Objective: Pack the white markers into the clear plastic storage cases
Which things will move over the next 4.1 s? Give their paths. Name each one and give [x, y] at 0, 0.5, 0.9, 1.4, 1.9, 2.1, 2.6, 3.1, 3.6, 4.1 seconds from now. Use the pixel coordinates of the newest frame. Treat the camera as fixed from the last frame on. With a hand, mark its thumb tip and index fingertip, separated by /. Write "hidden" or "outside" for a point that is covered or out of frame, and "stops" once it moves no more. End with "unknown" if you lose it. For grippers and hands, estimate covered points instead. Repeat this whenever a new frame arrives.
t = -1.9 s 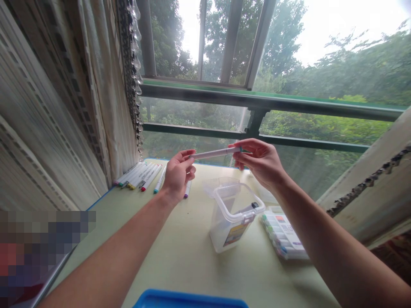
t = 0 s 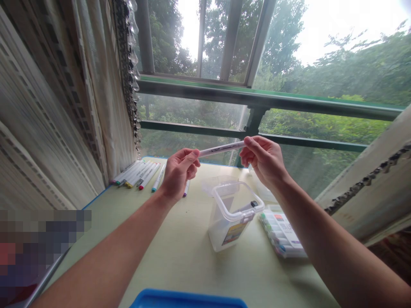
white marker with teal cap: [222, 149] [222, 148] [222, 148] [223, 149] [227, 147] [230, 147] [261, 151] [248, 163] [241, 179] [239, 180]
right hand: [245, 139]/[243, 147] [245, 139]/[244, 148] [246, 138]/[244, 148] [247, 138]/[245, 148] [250, 134]/[247, 138] [251, 134]/[249, 134] [275, 119]/[271, 116] [264, 132]/[263, 134] [250, 148]/[252, 147] [250, 152]/[246, 148]

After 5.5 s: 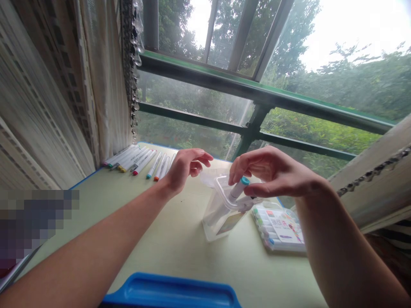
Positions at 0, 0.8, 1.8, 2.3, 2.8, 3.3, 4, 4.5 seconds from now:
white marker with teal cap: [232, 198] [226, 208] [216, 214] stops
tall clear plastic storage case: [227, 210] [227, 210] [231, 211] [220, 211] [212, 209] stops
left hand: [204, 151]/[212, 160] [204, 152]/[212, 162] [215, 164]/[218, 172] [211, 162]/[214, 176] [206, 164]/[213, 174] [209, 160]/[213, 176] [209, 161]/[213, 176] [208, 167]/[215, 179]
right hand: [244, 195]/[235, 186] [242, 205]/[232, 193] [234, 185]/[223, 175] [224, 187]/[223, 190] [243, 165]/[231, 168] [244, 184]/[238, 189] [242, 190]/[235, 191] [240, 193]/[229, 197]

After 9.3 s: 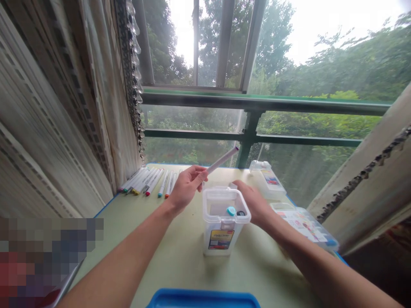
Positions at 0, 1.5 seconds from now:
left hand: [209, 173]/[209, 174] [190, 162]/[199, 162]
right hand: [229, 189]/[227, 191] [252, 172]/[254, 170]

